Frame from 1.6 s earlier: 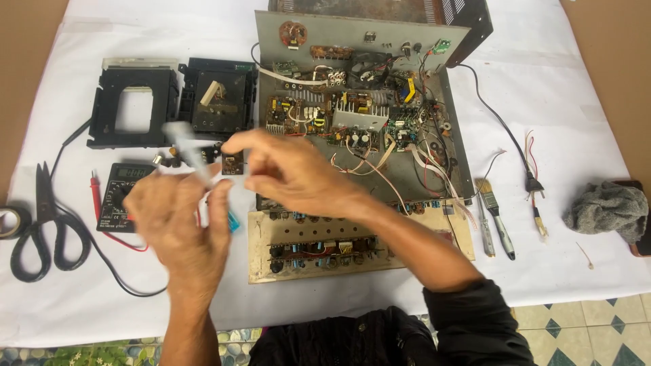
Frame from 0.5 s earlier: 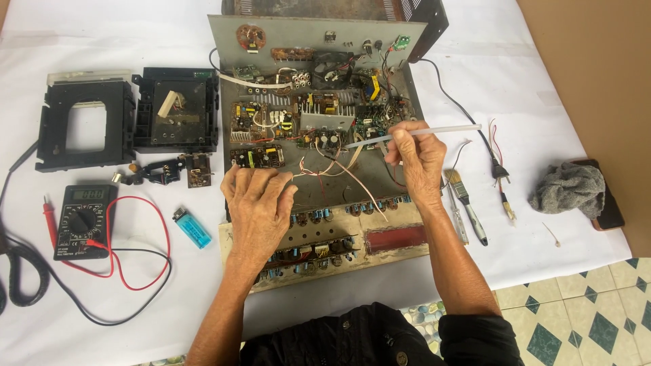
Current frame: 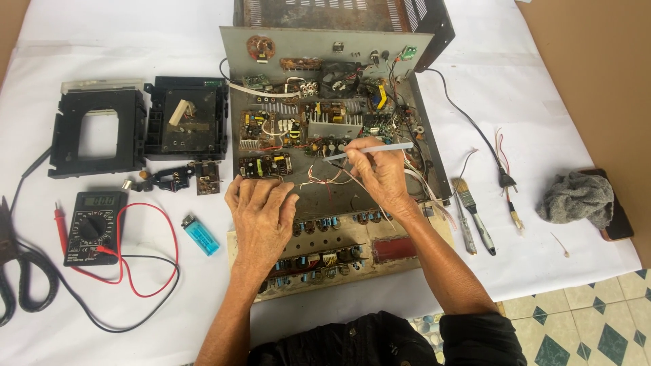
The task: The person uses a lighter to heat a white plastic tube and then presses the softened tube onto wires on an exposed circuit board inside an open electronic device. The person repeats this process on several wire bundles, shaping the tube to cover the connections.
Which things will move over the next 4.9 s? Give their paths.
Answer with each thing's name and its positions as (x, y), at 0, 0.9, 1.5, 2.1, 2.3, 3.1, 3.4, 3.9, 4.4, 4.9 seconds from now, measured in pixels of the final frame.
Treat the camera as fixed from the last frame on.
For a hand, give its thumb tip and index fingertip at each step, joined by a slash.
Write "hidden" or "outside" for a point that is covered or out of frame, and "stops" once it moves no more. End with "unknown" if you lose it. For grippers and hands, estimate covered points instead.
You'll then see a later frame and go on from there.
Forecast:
translucent white plastic stick: (366, 150) (359, 159) (353, 158) (336, 153) (333, 145) (300, 167) (291, 179) (294, 187) (295, 186) (290, 178)
left hand: (295, 193)/(292, 187) (316, 133)/(322, 112) (316, 125)/(319, 104) (264, 168)/(264, 156) (265, 179)/(265, 167) (257, 175)/(262, 165) (257, 173)/(262, 166) (259, 171)/(264, 166) stops
right hand: (349, 150)/(345, 151) (343, 155)/(338, 155) (338, 156)/(334, 154) (318, 152)/(313, 155) (319, 145)/(315, 148) (283, 169)/(275, 166) (276, 180)/(269, 178) (278, 185)/(274, 187) (284, 185)/(285, 188) (279, 176)/(279, 178)

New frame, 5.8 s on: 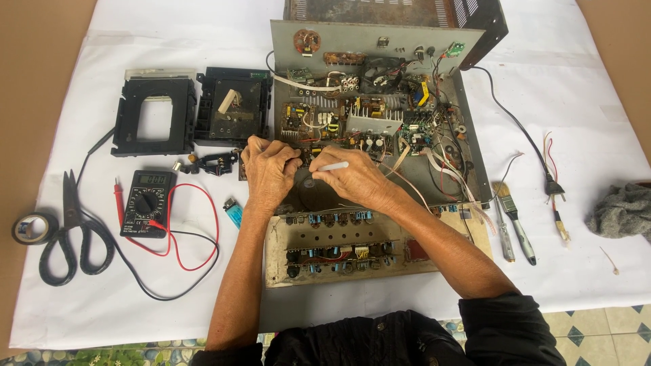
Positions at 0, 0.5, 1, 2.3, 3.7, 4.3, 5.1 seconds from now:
right hand: (313, 172)/(315, 173) (308, 165)/(308, 164) (321, 160)/(327, 161) (312, 166)/(315, 165) (311, 165)/(313, 167) (316, 166)/(320, 168) (312, 168)/(314, 170)

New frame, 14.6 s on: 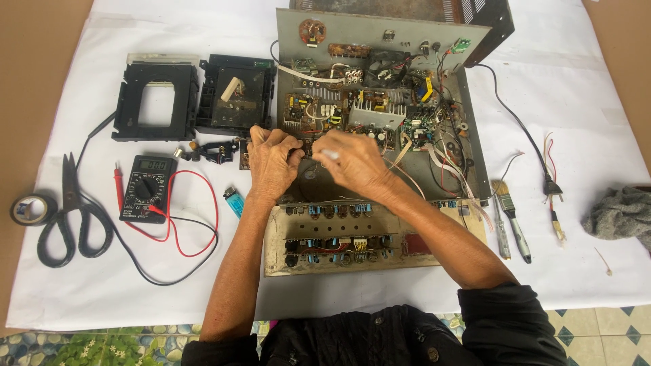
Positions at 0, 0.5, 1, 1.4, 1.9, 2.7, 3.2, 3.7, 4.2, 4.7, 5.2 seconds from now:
translucent white plastic stick: (327, 153) (365, 123) (364, 120) (363, 121) (388, 116) (398, 126) (377, 132) (319, 151) (329, 148) (326, 151) (318, 156)
left hand: (300, 153)/(299, 148) (301, 153)/(300, 149) (300, 153)/(299, 149) (301, 152)/(300, 148) (299, 153)/(297, 149) (300, 148)/(296, 149) (272, 143)/(274, 146) (265, 159)/(265, 161) (276, 158)/(280, 154) (281, 159)/(296, 147) (282, 159)/(297, 149)
right hand: (318, 151)/(317, 154) (345, 127)/(346, 128) (344, 124)/(344, 127) (342, 127)/(343, 128) (361, 118)/(359, 120) (390, 123)/(381, 126) (344, 141)/(343, 133) (301, 156)/(300, 154) (311, 151)/(307, 147) (311, 154)/(309, 152) (305, 156)/(306, 157)

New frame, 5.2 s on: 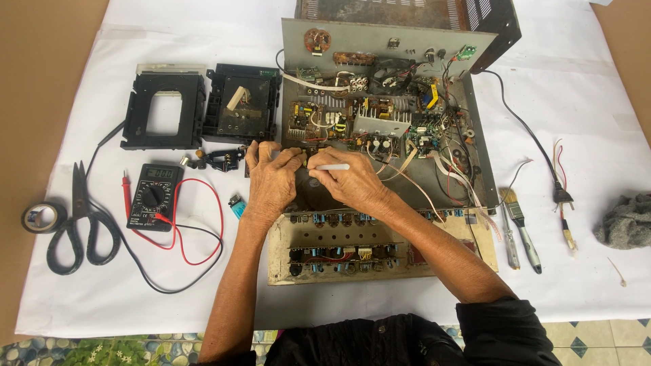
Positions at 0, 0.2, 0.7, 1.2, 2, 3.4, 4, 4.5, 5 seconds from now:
translucent white plastic stick: (324, 168) (326, 167) (325, 167) (326, 165) (326, 172) (329, 167) (326, 168) (373, 156) (359, 156)
left hand: (288, 170)/(303, 159) (289, 170)/(302, 161) (294, 170)/(303, 161) (293, 169)/(304, 162) (293, 170)/(304, 163) (289, 168)/(303, 158) (282, 173)/(289, 165) (308, 168)/(303, 150) (306, 167)/(303, 151)
right hand: (312, 168)/(313, 169) (310, 166)/(309, 167) (312, 170)/(315, 172) (313, 168)/(319, 167) (310, 170)/(312, 172) (316, 167)/(318, 169) (311, 167)/(310, 170) (347, 156)/(348, 155) (336, 156)/(337, 154)

